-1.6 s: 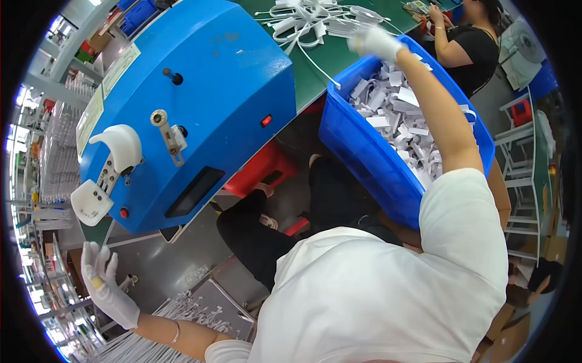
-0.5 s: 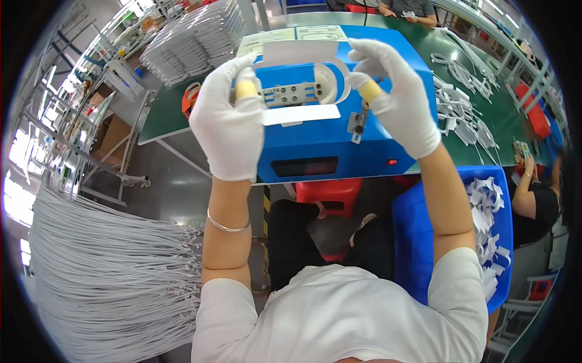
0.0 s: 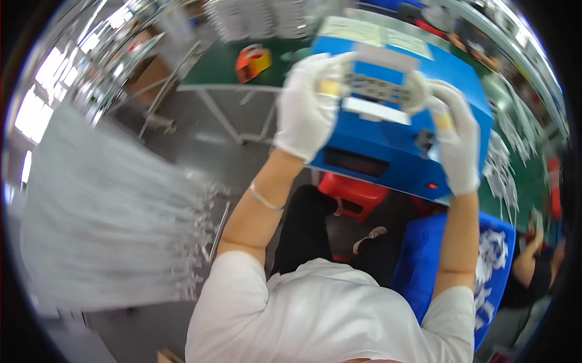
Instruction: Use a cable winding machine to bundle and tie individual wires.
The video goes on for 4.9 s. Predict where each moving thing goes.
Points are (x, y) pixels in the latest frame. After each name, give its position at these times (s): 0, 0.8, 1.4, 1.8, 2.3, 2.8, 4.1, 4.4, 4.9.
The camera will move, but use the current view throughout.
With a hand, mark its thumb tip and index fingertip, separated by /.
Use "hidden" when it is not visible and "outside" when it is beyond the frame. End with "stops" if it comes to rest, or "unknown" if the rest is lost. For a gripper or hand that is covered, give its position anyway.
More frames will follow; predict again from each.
white cable: hidden (224, 162) (255, 205) (272, 219) (323, 190) (391, 254) (380, 78) (373, 79) (375, 77)
left hand: (335, 76)/(332, 60) (281, 173)/(280, 170) (349, 185)/(353, 178) (327, 64)/(328, 57) (303, 94)/(304, 87) (332, 249)/(332, 258) (360, 42)/(371, 43) (350, 53)/(349, 49) (362, 57)/(358, 48)
right hand: (437, 102)/(431, 92) (368, 220)/(364, 210) (350, 159)/(343, 172) (360, 154)/(349, 172) (478, 155)/(473, 158) (483, 130)/(478, 133) (413, 54)/(404, 38) (406, 75)/(397, 63) (386, 55)/(383, 55)

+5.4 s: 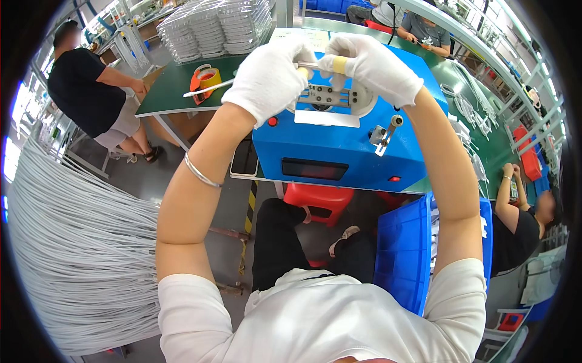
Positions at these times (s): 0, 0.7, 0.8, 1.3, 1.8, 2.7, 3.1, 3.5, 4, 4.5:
white paper cable sleeve: (326, 93) (396, 79) hidden hidden hidden hidden hidden hidden hidden hidden
white cable: (323, 85) (400, 74) (452, 134) hidden hidden hidden hidden hidden hidden hidden
white paper cable sleeve: hidden hidden hidden hidden (462, 213) (331, 89) (327, 93) stops
white cable: hidden hidden hidden hidden hidden hidden hidden hidden (178, 201) (229, 227)
left hand: (308, 72)/(303, 65) (241, 33)/(244, 23) (214, 46)/(215, 34) (169, 133)/(176, 122) (239, 125)/(244, 115) (286, 67)/(291, 46) (282, 92)/(277, 80) (162, 188)/(160, 184) (248, 202)/(250, 203) (314, 196)/(319, 191)
right hand: (323, 60)/(330, 64) (411, 56)/(405, 46) (463, 74)/(456, 69) (423, 230)/(423, 229) (464, 218)/(461, 214) (383, 88)/(383, 67) (377, 90)/(374, 81) (406, 172)/(399, 160) (323, 228)/(318, 221) (316, 176)/(308, 190)

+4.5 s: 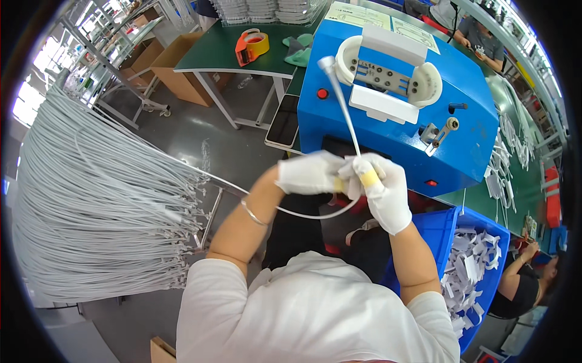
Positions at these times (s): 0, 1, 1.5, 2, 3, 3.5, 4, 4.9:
white cable: (255, 197) (346, 180) (399, 256) (445, 116) (380, 69) stops
left hand: (351, 182)/(356, 178) (250, 159)/(250, 154) (344, 252)/(348, 252) (367, 237)/(375, 228) (343, 36)/(347, 37) (370, 47)/(373, 44) (369, 49)/(366, 24) (341, 16)/(346, 41)
right hand: (358, 162)/(346, 175) (491, 129)/(485, 132) (498, 139)/(490, 143) (476, 147)/(471, 155) (417, 67)/(409, 55) (403, 33)/(395, 46) (393, 50)/(392, 45) (397, 39)/(405, 44)

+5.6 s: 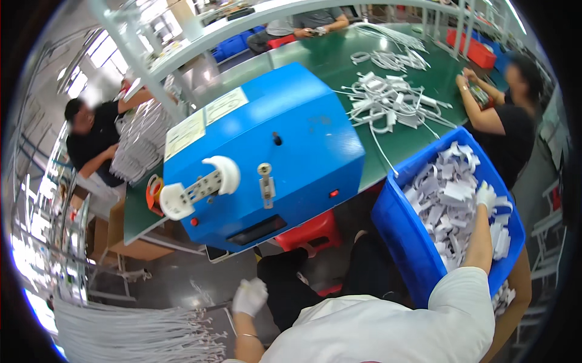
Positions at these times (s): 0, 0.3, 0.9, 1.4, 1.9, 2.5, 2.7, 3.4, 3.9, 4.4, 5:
white paper cable sleeve: hidden hidden hidden (483, 202) (319, 192) (198, 187) stops
white cable: hidden hidden hidden hidden hidden hidden hidden hidden hidden (194, 300) (214, 299)
left hand: (243, 279)/(252, 278) (253, 284)/(262, 286) (248, 281)/(254, 284) (274, 272)/(278, 277) (340, 233)/(325, 228) (167, 192)/(160, 182) (169, 190)/(162, 186) (187, 213)/(173, 203) (153, 312)/(153, 310) (240, 282)/(245, 282) (203, 237)/(208, 229)
right hand: (483, 179)/(488, 185) (472, 211)/(469, 211) (447, 208)/(447, 202) (497, 201)/(497, 200) (356, 203)/(357, 194) (238, 166)/(234, 149) (239, 164)/(232, 149) (259, 149)/(253, 140) (334, 223)/(330, 222) (285, 277)/(282, 273) (243, 243)/(248, 249)

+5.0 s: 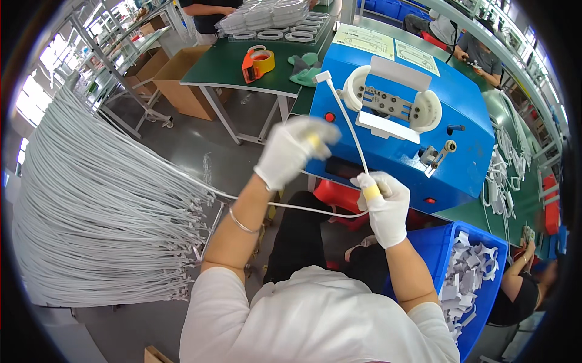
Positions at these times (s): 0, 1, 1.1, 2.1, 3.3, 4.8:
white paper cable sleeve: (394, 102) (394, 102) (394, 102) (394, 102) (390, 104) (496, 136)
white cable: (273, 204) (337, 194) (338, 195) (417, 136) (389, 94) (491, 169)
left hand: (324, 138)/(332, 135) (297, 119)/(292, 106) (283, 132)/(279, 122) (369, 247)/(380, 240) (373, 73)/(371, 69) (248, 64)/(258, 55)
right hand: (361, 177)/(355, 185) (460, 136)/(458, 140) (463, 136)/(460, 140) (470, 154)/(468, 158) (405, 73)/(400, 72) (520, 157)/(516, 155)

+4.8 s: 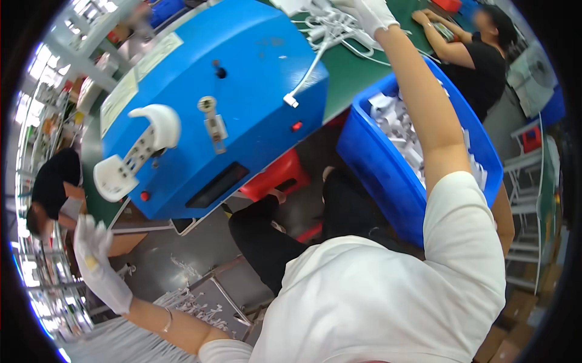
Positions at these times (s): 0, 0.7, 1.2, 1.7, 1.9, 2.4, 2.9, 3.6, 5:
white paper cable sleeve: hidden hidden (278, 94) (189, 147) (233, 185) (308, 233) (214, 184) (151, 136) (146, 140)
left hand: (79, 244)/(82, 220) (110, 215)/(116, 199) (219, 161)/(236, 167) (127, 171)/(121, 175) (184, 201)/(174, 186) (273, 239)/(277, 234) (158, 205)/(147, 190) (122, 173)/(109, 166) (230, 253)/(232, 248)
right hand: outside (395, 101)/(390, 98) (314, 131)/(298, 129) (201, 113)/(193, 91) (247, 154)/(243, 144) (313, 206)/(313, 202) (237, 147)/(228, 138) (167, 92)/(171, 87) (281, 249)/(268, 238)

